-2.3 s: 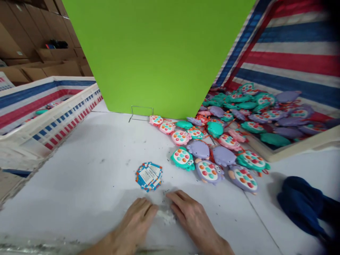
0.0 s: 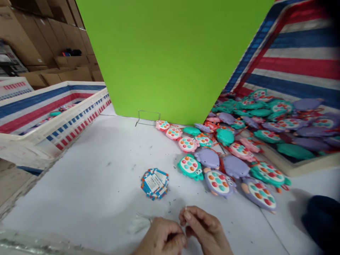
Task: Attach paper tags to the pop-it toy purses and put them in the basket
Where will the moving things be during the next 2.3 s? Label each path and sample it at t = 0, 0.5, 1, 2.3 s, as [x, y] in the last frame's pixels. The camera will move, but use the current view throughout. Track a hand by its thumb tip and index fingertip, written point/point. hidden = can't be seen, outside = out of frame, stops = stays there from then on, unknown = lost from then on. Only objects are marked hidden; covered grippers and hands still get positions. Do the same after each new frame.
blue and white paper tag: hidden hidden [147, 183] [176, 203]
thin clear plastic tag fastener: [185, 211] [181, 211] [176, 210] hidden
left hand: [180, 238]/[185, 253] [152, 190]/[157, 173] [146, 187]/[154, 176] [167, 211]/[167, 224]

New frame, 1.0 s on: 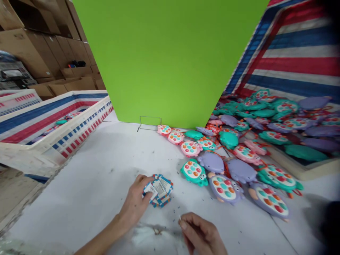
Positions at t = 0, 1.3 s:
blue and white paper tag: [150, 190] [180, 211]
left hand: [150, 194]/[157, 182] [171, 219]/[172, 233]

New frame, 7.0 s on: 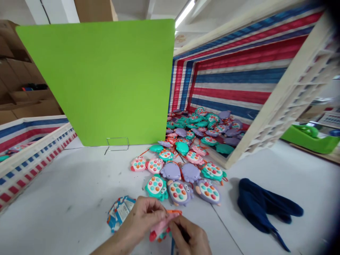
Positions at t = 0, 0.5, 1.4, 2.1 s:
pink pop-it toy purse: [161, 228] [174, 233] [182, 234] [184, 239]
blue and white paper tag: [180, 245] [186, 245] [191, 224] [192, 227]
thin clear plastic tag fastener: hidden hidden [199, 219] [193, 208]
left hand: [168, 213]/[167, 220] [183, 208]/[182, 213] [191, 208]/[190, 214] [190, 213]/[189, 219]

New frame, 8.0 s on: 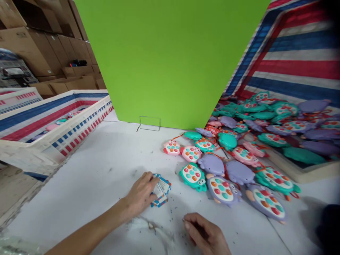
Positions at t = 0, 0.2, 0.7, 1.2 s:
blue and white paper tag: [159, 188] [155, 188] [173, 194] [179, 201]
left hand: [154, 194]/[160, 185] [152, 188]/[157, 187] [172, 201]/[171, 208] [171, 208]/[173, 217]

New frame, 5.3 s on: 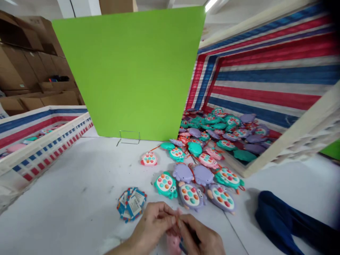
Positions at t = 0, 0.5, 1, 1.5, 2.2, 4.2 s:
pink pop-it toy purse: [174, 242] [185, 231] [189, 238] hidden hidden [15, 145]
thin clear plastic tag fastener: hidden [193, 228] [220, 236] [213, 233] hidden hidden
left hand: [179, 216]/[177, 221] [180, 208]/[178, 212] [205, 225]/[201, 229] [215, 235]/[212, 242] [208, 232]/[206, 240] [102, 213]/[107, 210]

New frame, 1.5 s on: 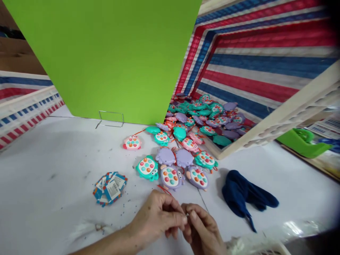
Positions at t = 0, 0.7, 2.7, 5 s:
left hand: [189, 218]/[185, 223] [183, 215]/[180, 221] [67, 206]/[74, 202] [127, 234]/[130, 243]
right hand: [189, 211]/[184, 213] [187, 215]/[185, 210] [141, 223]/[139, 226] [132, 212]/[131, 223]

